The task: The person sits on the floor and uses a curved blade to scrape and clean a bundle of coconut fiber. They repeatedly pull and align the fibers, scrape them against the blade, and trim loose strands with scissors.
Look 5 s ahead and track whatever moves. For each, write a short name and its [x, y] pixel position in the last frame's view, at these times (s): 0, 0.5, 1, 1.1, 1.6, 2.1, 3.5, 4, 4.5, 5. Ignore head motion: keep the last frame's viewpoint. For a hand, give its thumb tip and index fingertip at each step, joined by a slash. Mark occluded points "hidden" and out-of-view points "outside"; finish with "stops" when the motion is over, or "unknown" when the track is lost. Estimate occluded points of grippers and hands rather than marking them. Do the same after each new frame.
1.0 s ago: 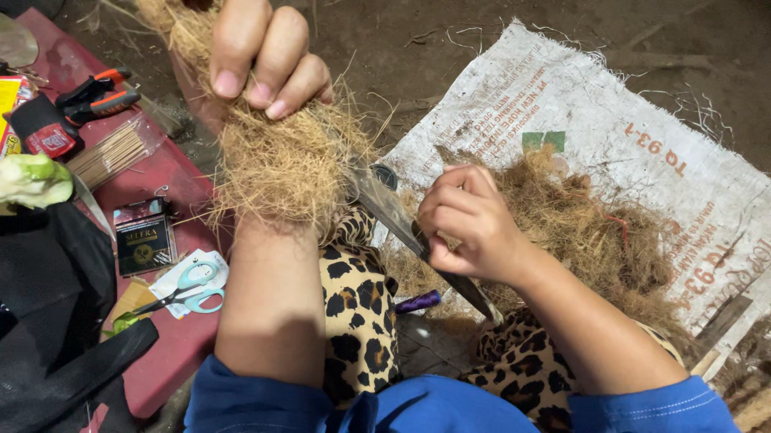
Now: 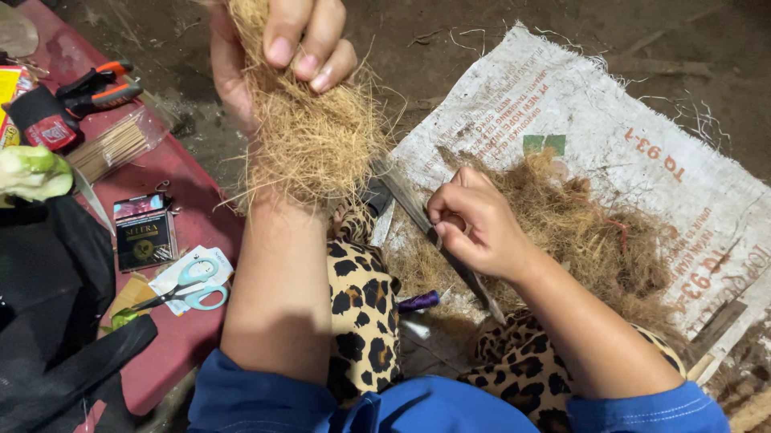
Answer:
coconut fiber bundle on a dark stick: [311, 126] [326, 129] [342, 121] [341, 120] [314, 122] [314, 121] [367, 86] [381, 90] [415, 97] [408, 95]
left hand: outside/[255, 47] [221, 1]/[276, 47] outside/[298, 39] outside/[298, 39] outside/[256, 36] outside/[258, 35] [256, 5]/outside [287, 18]/outside [352, 37]/[351, 20] [339, 40]/[331, 12]
right hand: [441, 225]/[446, 223] [463, 201]/[479, 221] [442, 193]/[464, 192] [444, 190]/[461, 189] [499, 182]/[504, 194] [524, 201]/[519, 203] [452, 192]/[455, 195] [456, 192]/[463, 189] [467, 192]/[480, 177] [453, 200]/[479, 175]

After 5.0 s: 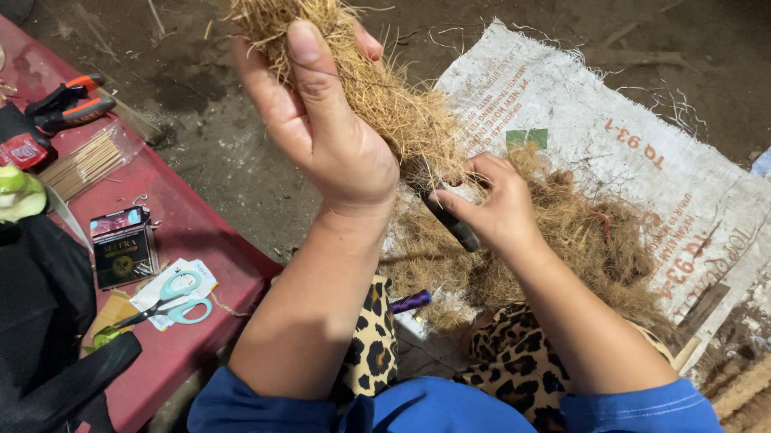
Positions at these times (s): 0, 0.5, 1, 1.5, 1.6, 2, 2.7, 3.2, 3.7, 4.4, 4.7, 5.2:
coconut fiber bundle on a dark stick: [376, 96] [377, 95] [358, 90] [276, 74] [269, 74] [255, 80] [302, 108] [292, 116] [279, 96] [275, 83] [291, 87] [307, 88]
left hand: [303, 46]/[294, 18] [316, 50]/[293, 17] [288, 51]/[265, 19] [160, 40]/outside [132, 38]/outside [105, 44]/[133, 10] [157, 19]/outside [147, 18]/[194, 10] [126, 17]/[170, 6] [146, 32]/[176, 16] [166, 30]/[194, 15] [190, 21]/[215, 2]
right hand: [435, 199]/[460, 173] [452, 187]/[459, 178] [460, 188]/[463, 191] [399, 293]/[409, 307] [404, 304]/[418, 318] [427, 316]/[439, 313] [412, 206]/[392, 219] [441, 172]/[470, 191] [573, 140]/[571, 184] [481, 164]/[493, 150] [442, 197]/[453, 189] [457, 185]/[460, 183]

